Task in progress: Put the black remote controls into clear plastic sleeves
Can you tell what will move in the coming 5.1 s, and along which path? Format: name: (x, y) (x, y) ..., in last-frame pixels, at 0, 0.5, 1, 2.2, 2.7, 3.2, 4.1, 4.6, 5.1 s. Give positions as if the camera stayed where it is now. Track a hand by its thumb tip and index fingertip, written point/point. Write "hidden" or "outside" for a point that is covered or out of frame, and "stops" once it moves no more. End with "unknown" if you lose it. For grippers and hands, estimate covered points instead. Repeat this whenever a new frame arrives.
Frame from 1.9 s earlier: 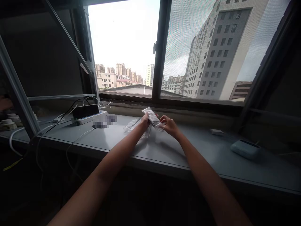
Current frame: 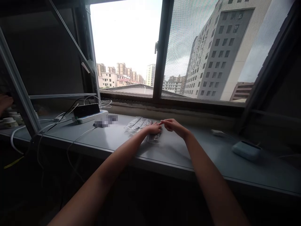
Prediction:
left hand: (161, 131)/(163, 128) (161, 131)/(162, 129) (166, 131)/(164, 136) stops
right hand: (161, 121)/(159, 126) (166, 128)/(166, 132) (167, 131)/(167, 134) stops

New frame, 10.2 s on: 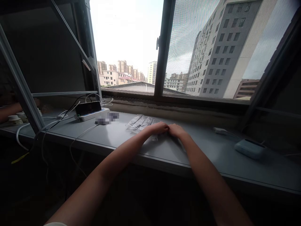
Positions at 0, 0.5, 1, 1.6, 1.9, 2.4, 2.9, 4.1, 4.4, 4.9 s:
clear plastic sleeve: (154, 137) (154, 137) (154, 137) (154, 137) (154, 137) (154, 137) (154, 137) (154, 137) (154, 137) (160, 133)
left hand: (167, 129)/(166, 134) (167, 130)/(166, 134) (167, 129)/(166, 134) (167, 129)/(166, 134) (167, 130)/(166, 134) (166, 130)/(166, 134) (167, 130)/(166, 134) (155, 121)/(153, 120) (159, 124)/(154, 124) (164, 127)/(158, 129)

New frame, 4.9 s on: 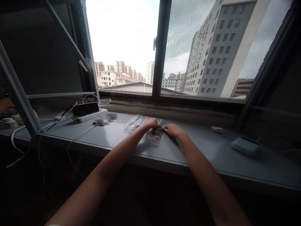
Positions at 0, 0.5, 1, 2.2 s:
black remote control: (157, 131) (156, 116) (151, 115) (153, 113)
clear plastic sleeve: (156, 133) (158, 118) (152, 116) (155, 113)
left hand: (162, 127)/(156, 129) (155, 112)/(153, 115) (148, 113)/(148, 114) (153, 110)/(153, 112)
right hand: (165, 129)/(165, 132) (166, 122)/(164, 122) (161, 116)/(161, 117) (162, 116)/(159, 116)

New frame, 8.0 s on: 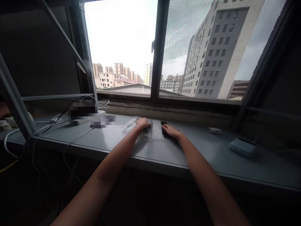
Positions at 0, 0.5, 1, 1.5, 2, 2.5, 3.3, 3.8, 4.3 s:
black remote control: (147, 129) (146, 127) (149, 123) (152, 118) (154, 119) (154, 119) (156, 120) stops
clear plastic sleeve: (147, 132) (146, 130) (150, 124) (153, 117) (155, 118) (155, 117) (155, 118) stops
right hand: (162, 125)/(163, 125) (161, 125)/(163, 125) (162, 121)/(164, 119) (159, 118)/(157, 119) (162, 120)/(159, 121) (163, 120)/(159, 119) (164, 120)/(160, 120) (161, 122)/(158, 120) (158, 122)/(156, 122)

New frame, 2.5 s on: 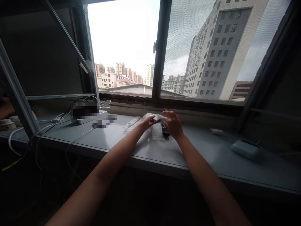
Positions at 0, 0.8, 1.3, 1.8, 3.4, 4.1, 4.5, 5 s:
black remote control: (156, 119) (157, 120) (157, 121) (158, 121) (174, 118) (174, 128) stops
clear plastic sleeve: (156, 117) (156, 119) (156, 120) (155, 120) (155, 126) (156, 123) (157, 127) (157, 129)
left hand: (155, 116)/(157, 116) (156, 118)/(158, 118) (152, 120)/(154, 119) (151, 121)/(151, 117) (153, 126)/(151, 119) (159, 127)/(161, 119) (160, 129)/(159, 121) (165, 133)/(160, 126)
right hand: (164, 120)/(160, 119) (166, 121)/(161, 120) (162, 122)/(159, 121) (160, 122)/(157, 122) (174, 117)/(172, 116) (175, 125)/(179, 121) (174, 127)/(175, 128) (174, 127)/(174, 129)

